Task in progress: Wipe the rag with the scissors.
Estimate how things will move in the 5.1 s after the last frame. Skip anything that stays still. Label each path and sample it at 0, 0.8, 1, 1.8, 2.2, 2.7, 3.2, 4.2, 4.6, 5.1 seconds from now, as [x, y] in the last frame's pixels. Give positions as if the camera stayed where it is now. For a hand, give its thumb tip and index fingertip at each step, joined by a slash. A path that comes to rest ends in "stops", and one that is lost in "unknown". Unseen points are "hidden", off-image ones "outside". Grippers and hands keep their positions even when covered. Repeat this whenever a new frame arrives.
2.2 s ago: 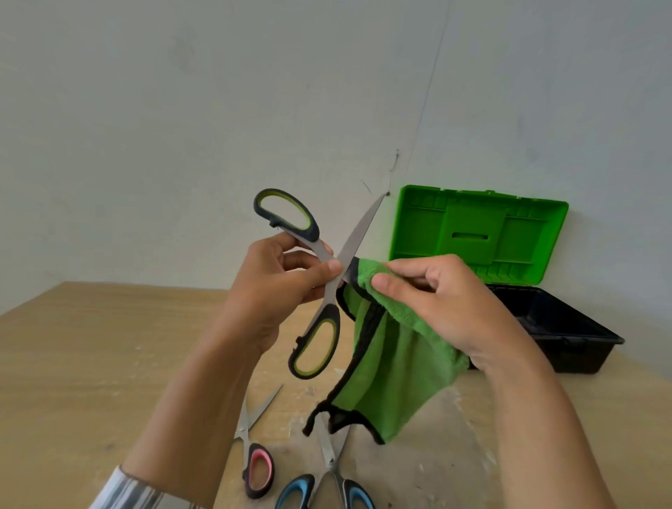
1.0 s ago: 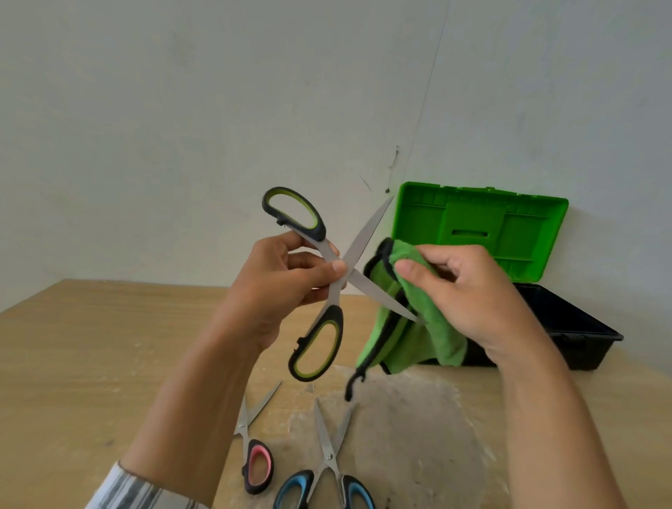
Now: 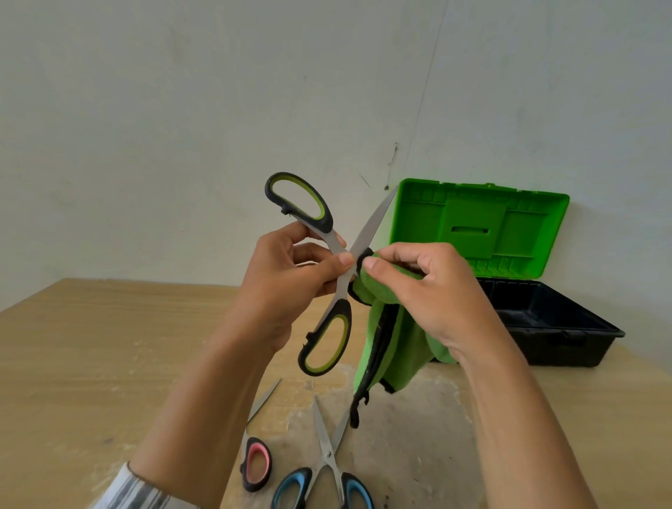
green and black handled scissors: [348, 262] [330, 288] [338, 301] [332, 301] [347, 304] [323, 299] [333, 304] [340, 306] [339, 300] [339, 300]
green rag with black trim: [397, 325] [439, 321] [431, 326] [406, 343] [428, 367] [475, 353] [397, 339] [437, 359] [406, 345] [410, 348]
left hand: [351, 256]/[343, 237] [332, 282]/[339, 285] [344, 294]/[347, 304] [338, 292]/[342, 296] [353, 295]/[357, 294] [327, 297]/[333, 291] [336, 301]/[331, 290] [332, 307]/[338, 286] [333, 300]/[334, 279] [336, 299]/[336, 276]
right hand: [363, 258]/[360, 266] [454, 257]/[438, 258] [441, 253]/[423, 262] [374, 277]/[356, 276] [379, 290]/[386, 302] [455, 273]/[444, 283] [358, 285]/[353, 283] [399, 290]/[397, 287] [354, 281]/[345, 271] [338, 296]/[342, 282]

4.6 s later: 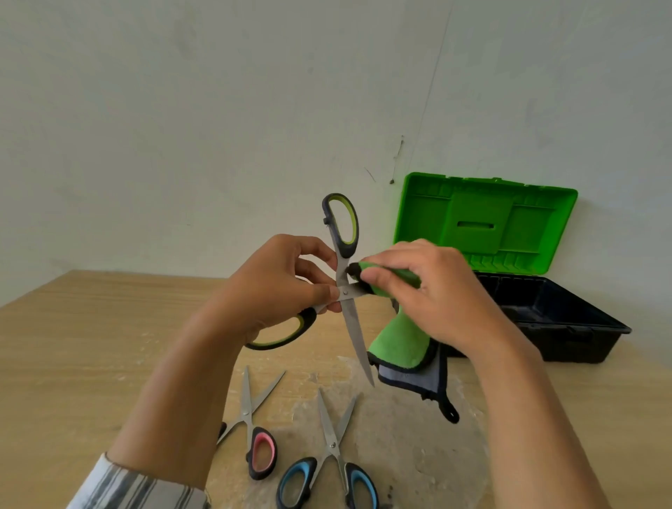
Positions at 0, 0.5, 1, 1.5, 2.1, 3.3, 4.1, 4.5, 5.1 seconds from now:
green and black handled scissors: [344, 293] [345, 292] [358, 291] [352, 282] [357, 285] [343, 256] [344, 239] [379, 245] [373, 266]
green rag with black trim: [412, 338] [415, 340] [429, 338] [415, 316] [408, 318] [429, 336] [408, 351] [442, 368] [444, 343]
left hand: [339, 292]/[340, 272] [342, 291]/[342, 268] [353, 292]/[355, 269] [345, 286]/[347, 266] [344, 289]/[353, 263] [331, 264]/[332, 240] [335, 247]/[325, 222] [382, 304]/[322, 209] [351, 316]/[331, 235]
right hand: [360, 273]/[350, 263] [344, 288]/[348, 274] [353, 277]/[366, 281] [357, 263]/[361, 262] [363, 266]/[362, 266] [441, 241]/[440, 247] [377, 273]/[389, 266] [421, 267]/[433, 262] [435, 250]/[456, 241]

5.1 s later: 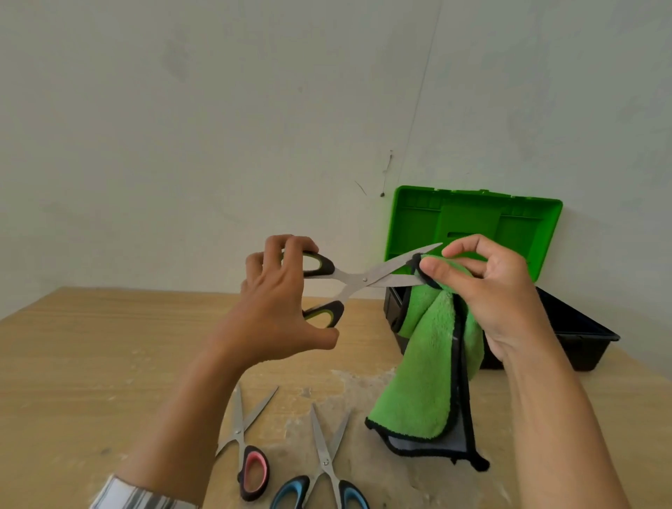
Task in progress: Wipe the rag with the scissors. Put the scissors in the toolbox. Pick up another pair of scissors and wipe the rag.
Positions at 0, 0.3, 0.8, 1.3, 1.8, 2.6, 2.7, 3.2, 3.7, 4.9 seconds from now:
green and black handled scissors: [362, 280] [358, 274] [419, 274] [461, 290] [444, 318] [463, 322] hidden hidden hidden hidden
green rag with black trim: [433, 357] [447, 341] [517, 370] [551, 406] [533, 407] [539, 379] [538, 367] [426, 347] [409, 339] [366, 359]
left hand: [342, 331]/[321, 251] [330, 314]/[313, 255] [413, 301]/[388, 264] [461, 305]/[423, 298] [444, 331]/[419, 304] [458, 315]/[480, 302] [465, 339]/[484, 319] [412, 268]/[411, 279] [348, 210]/[343, 234] [251, 430]/[234, 402]
right hand: [421, 265]/[443, 255] [469, 239]/[485, 245] [513, 276]/[511, 277] [521, 316]/[521, 316] [489, 329]/[487, 328] [507, 288]/[505, 289] [511, 272]/[516, 272] [419, 286]/[437, 262] [429, 261]/[451, 208] [356, 304]/[364, 303]

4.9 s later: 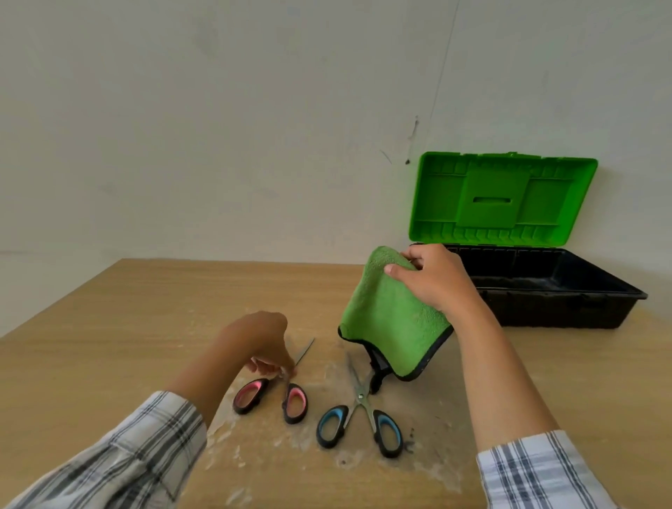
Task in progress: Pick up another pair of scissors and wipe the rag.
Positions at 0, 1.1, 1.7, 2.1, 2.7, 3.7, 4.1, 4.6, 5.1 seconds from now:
green rag with black trim: [394, 313] [397, 247] [408, 247] [406, 254] [418, 263] [406, 254] [443, 260] [430, 266] [416, 284]
pink and black handled scissors: [287, 374] [368, 247] [386, 250] [381, 251] [377, 242] [375, 232] [365, 245] [366, 254] [361, 258]
left hand: [296, 371]/[280, 349] [373, 243]/[370, 244] [384, 265]/[378, 258] [384, 260]/[374, 260] [379, 243]/[371, 248] [378, 234]/[371, 239] [368, 247]/[360, 252] [369, 257]/[361, 260] [366, 260]/[357, 262]
right hand: [384, 264]/[391, 264] [430, 198]/[402, 212] [427, 218]/[443, 219] [419, 225]/[432, 217] [430, 233]/[441, 223] [417, 211]/[416, 204] [444, 219]/[451, 202] [427, 234]/[404, 209] [420, 253]/[384, 238]

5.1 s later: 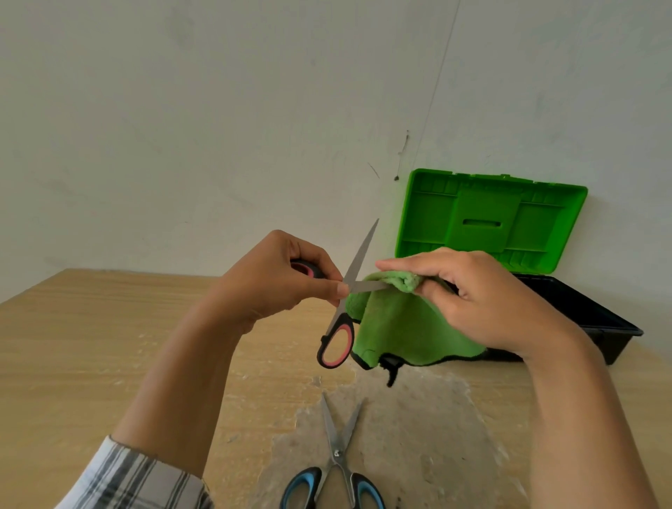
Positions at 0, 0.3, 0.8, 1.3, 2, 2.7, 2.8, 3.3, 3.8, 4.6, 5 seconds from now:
green rag with black trim: [410, 320] [404, 318] [410, 316] [450, 314] [396, 301] [407, 311] [411, 314] [458, 298] [390, 294] [382, 291] [380, 291]
pink and black handled scissors: [346, 288] [342, 287] [356, 246] [321, 233] [349, 246] [368, 250] [370, 251] [355, 243] [356, 239] [364, 236] [361, 234]
left hand: [352, 289]/[341, 291] [348, 288]/[339, 288] [360, 256]/[351, 250] [321, 233]/[321, 238] [350, 249]/[345, 249] [363, 261]/[363, 254] [364, 262]/[366, 255] [349, 249]/[351, 241] [350, 247]/[346, 243] [362, 248]/[358, 244] [359, 247]/[356, 241]
right hand: [415, 283]/[374, 263] [386, 276]/[362, 267] [384, 259]/[384, 261] [433, 248]/[427, 245] [381, 239]/[377, 241] [387, 258]/[399, 253] [390, 260]/[402, 254] [453, 232]/[459, 232] [374, 242]/[379, 238] [371, 238]/[390, 247] [368, 238]/[384, 248]

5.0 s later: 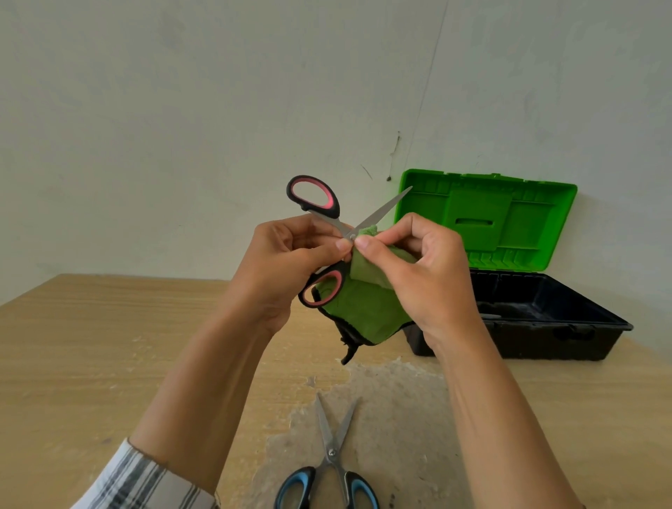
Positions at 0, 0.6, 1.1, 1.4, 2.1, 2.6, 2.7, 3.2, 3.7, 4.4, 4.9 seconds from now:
green rag with black trim: [370, 291] [385, 305] [425, 322] [413, 304] [400, 315] [442, 322] [440, 315] [437, 308] [394, 321] [395, 321] [438, 304]
pink and black handled scissors: [351, 234] [345, 231] [316, 236] [338, 272] [339, 265] [322, 258] [322, 259] [326, 271] [340, 280] [347, 273] [341, 280]
left hand: [348, 247]/[345, 241] [338, 240]/[334, 235] [310, 241]/[313, 241] [331, 274]/[335, 278] [332, 266]/[336, 268] [318, 259]/[324, 261] [317, 261]/[322, 262] [319, 271]/[321, 278] [335, 279]/[336, 281] [339, 271]/[340, 274] [336, 279]/[337, 277]
right hand: [357, 239]/[373, 248] [370, 251]/[409, 245] [418, 251]/[419, 256] [428, 240]/[429, 251] [383, 258]/[405, 244] [430, 258]/[429, 248] [437, 244]/[437, 248] [431, 236]/[439, 245] [378, 272]/[382, 280] [372, 267]/[380, 255] [424, 240]/[430, 246]

